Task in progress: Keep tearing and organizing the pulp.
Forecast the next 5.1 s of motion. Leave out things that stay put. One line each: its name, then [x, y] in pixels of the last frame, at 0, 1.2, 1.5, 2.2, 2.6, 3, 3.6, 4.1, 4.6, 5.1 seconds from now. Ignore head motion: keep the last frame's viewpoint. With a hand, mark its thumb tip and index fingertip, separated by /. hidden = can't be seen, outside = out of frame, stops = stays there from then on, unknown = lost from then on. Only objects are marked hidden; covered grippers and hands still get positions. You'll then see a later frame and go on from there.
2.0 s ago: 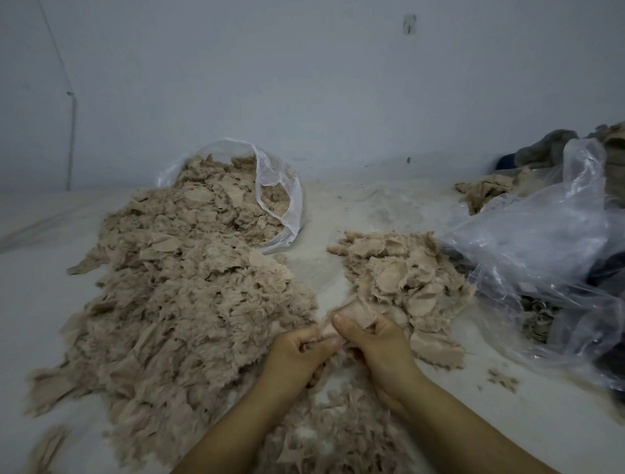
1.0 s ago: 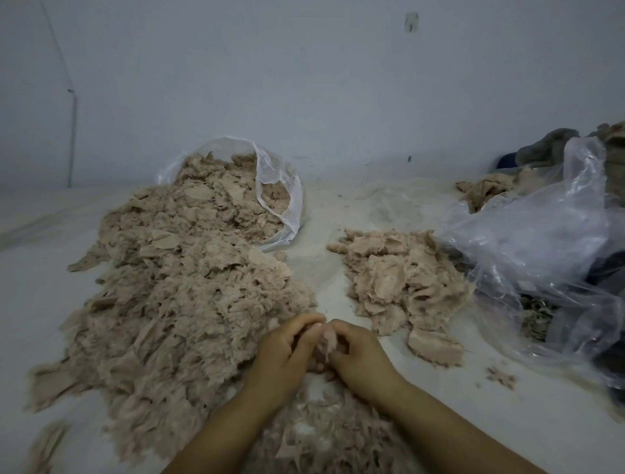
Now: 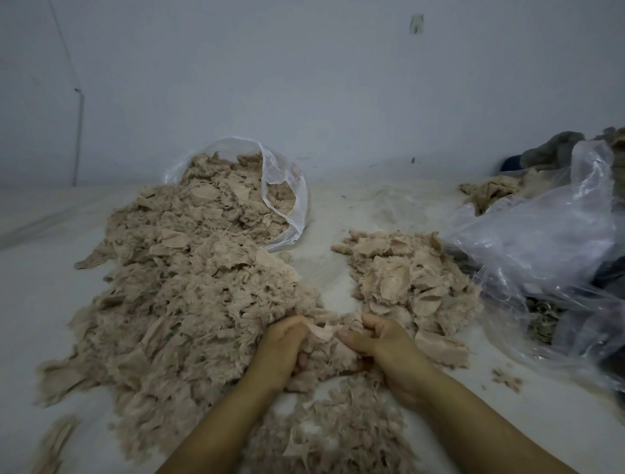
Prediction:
oblong beige pulp piece: [329, 342] [334, 338] [346, 348] [348, 352] [358, 346] [339, 344] [365, 318] [446, 294] stops
thin beige pulp piece: hidden hidden hidden hidden hidden hidden hidden [329, 340] [337, 336] [346, 345]
left hand: [305, 323]/[311, 343] [302, 315]/[305, 332] [328, 337]/[323, 356] [332, 338]/[326, 349] [332, 329]/[328, 351] [332, 334]/[334, 343] [324, 340]/[323, 336] [315, 329]/[308, 293] [317, 338]/[327, 341] [335, 338]/[339, 338]
right hand: [334, 333]/[337, 335] [351, 321]/[347, 325] [356, 332]/[352, 318] [338, 328]/[341, 335] [350, 317]/[354, 319] [328, 340]/[336, 339] [346, 325]/[358, 306] [318, 348]/[325, 337] [337, 327]/[343, 334] [362, 338]/[355, 335]

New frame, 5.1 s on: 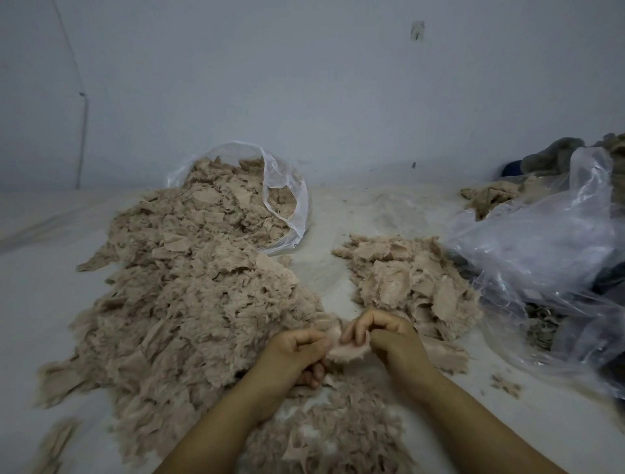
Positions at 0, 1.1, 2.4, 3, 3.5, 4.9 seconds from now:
thin beige pulp piece: [345, 349] [416, 271] [416, 271] [416, 271] [416, 271] hidden
flat beige pulp piece: hidden [308, 343] [319, 337] [324, 357] [329, 341] hidden
flat beige pulp piece: hidden hidden hidden hidden [305, 368] [324, 349]
left hand: [334, 341]/[338, 342] [309, 325]/[317, 334] [300, 316]/[312, 319] [320, 320]/[317, 343] [283, 296]/[290, 322] [328, 342]/[327, 325]
right hand: [361, 342]/[354, 339] [381, 297]/[372, 304] [342, 327]/[348, 338] [323, 345]/[333, 353] [332, 329]/[340, 337] [327, 339]/[325, 337]

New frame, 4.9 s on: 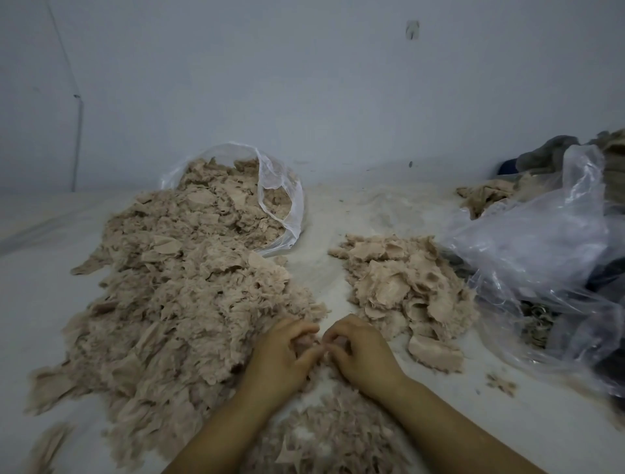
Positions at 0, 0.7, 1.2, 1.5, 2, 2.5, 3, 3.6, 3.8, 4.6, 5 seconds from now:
flat beige pulp piece: [318, 350] [313, 352] [316, 353] [330, 372] [331, 339] [342, 336] [386, 277] [389, 291] stops
ragged beige pulp piece: hidden hidden hidden hidden hidden hidden hidden [316, 336] [320, 356] [324, 364] [334, 352]
left hand: [322, 343]/[322, 325] [305, 316]/[310, 337] [298, 317]/[308, 333] [340, 341]/[324, 316] [315, 321]/[319, 336] [290, 315]/[302, 327] [310, 343]/[320, 345] [299, 333]/[304, 348] [314, 339]/[320, 349] [323, 347]/[333, 351] [323, 337]/[328, 332]
right hand: [322, 339]/[320, 337] [332, 334]/[333, 343] [324, 356]/[318, 344] [320, 341]/[323, 354] [341, 316]/[344, 330] [351, 316]/[348, 326] [387, 289]/[382, 288] [324, 332]/[330, 341] [319, 347]/[325, 348] [312, 357]/[319, 351] [328, 335]/[334, 330]

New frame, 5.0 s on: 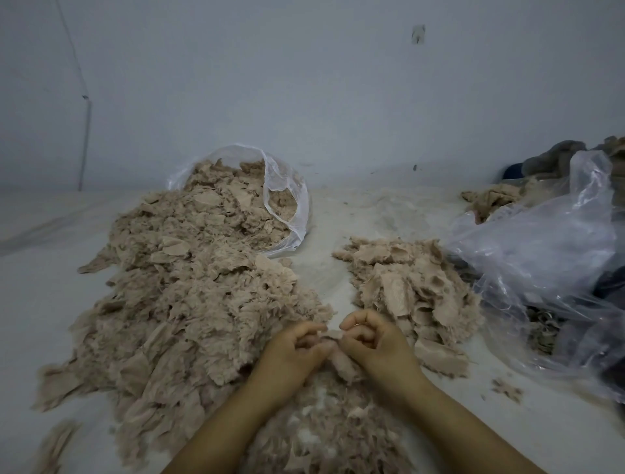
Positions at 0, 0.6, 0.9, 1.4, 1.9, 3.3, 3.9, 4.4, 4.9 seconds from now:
ragged beige pulp piece: [340, 355] [334, 332] [340, 351] [363, 311] hidden hidden hidden hidden hidden
broad beige pulp piece: hidden hidden hidden hidden hidden hidden [310, 360] [319, 354] [325, 358]
left hand: [328, 339]/[333, 334] [311, 335]/[323, 334] [332, 341]/[325, 325] [332, 324]/[323, 308] [320, 345]/[326, 361] [242, 389]/[271, 366] [283, 333]/[306, 318] [294, 330]/[308, 313] [327, 354]/[335, 339]
right hand: [334, 337]/[340, 332] [340, 332]/[346, 320] [333, 333]/[343, 338] [366, 303]/[376, 310] [331, 340]/[343, 343] [309, 368]/[306, 332] [333, 354]/[316, 334] [339, 345]/[337, 342] [320, 339]/[327, 341]

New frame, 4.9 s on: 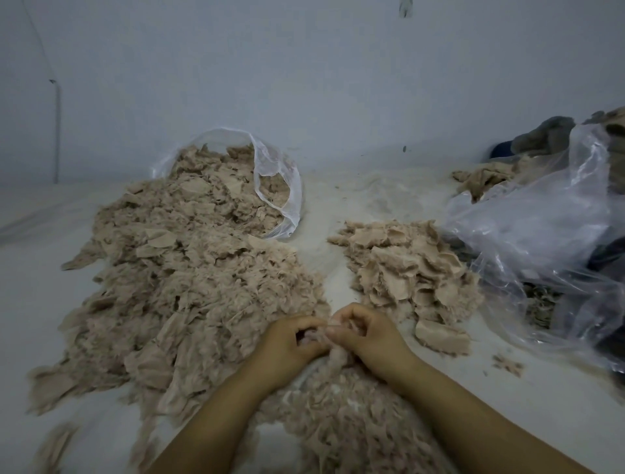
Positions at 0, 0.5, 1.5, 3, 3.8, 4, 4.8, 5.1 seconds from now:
broad beige pulp piece: [329, 344] [324, 327] [326, 322] [332, 338] [321, 331] [330, 334] hidden hidden
left hand: [330, 340]/[338, 325] [316, 320]/[322, 315] [314, 329]/[309, 301] [326, 319]/[322, 333] [300, 306]/[309, 313] [312, 310]/[317, 323] [318, 341]/[325, 313] [312, 306]/[317, 288]
right hand: [323, 326]/[330, 327] [338, 315]/[340, 318] [334, 307]/[336, 322] [330, 322]/[340, 324] [324, 324]/[338, 330] [319, 324]/[327, 338] [330, 314]/[332, 305] [305, 353]/[317, 338]

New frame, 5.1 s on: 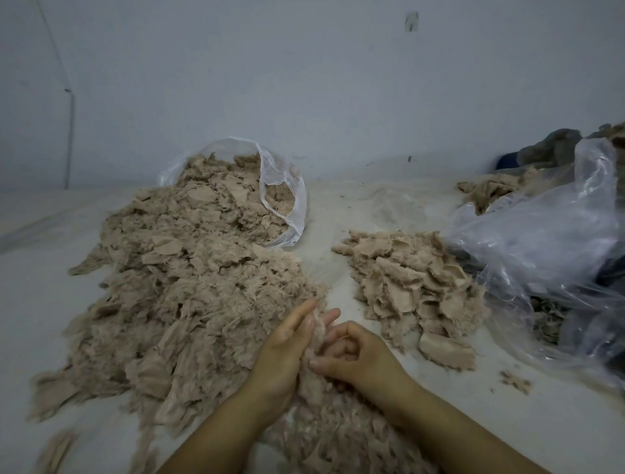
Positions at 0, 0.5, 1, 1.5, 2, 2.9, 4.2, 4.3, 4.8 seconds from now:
frayed beige pulp piece: [314, 347] [333, 333] [328, 328] [332, 350] [334, 356] [325, 360] [328, 341] [328, 353] [342, 332]
left hand: [315, 316]/[321, 298] [328, 343]/[337, 336] [305, 318]/[314, 326] [330, 338]/[323, 329] [324, 341]/[315, 320] [319, 328]/[319, 321] [317, 318]/[321, 327] [323, 324]/[327, 329] [330, 334]/[332, 346]
right hand: [308, 365]/[320, 349] [332, 324]/[336, 326] [342, 323]/[348, 326] [345, 318]/[348, 319] [331, 337]/[339, 307] [322, 358]/[325, 344] [338, 317]/[338, 338] [332, 323]/[331, 338] [347, 311]/[345, 321]

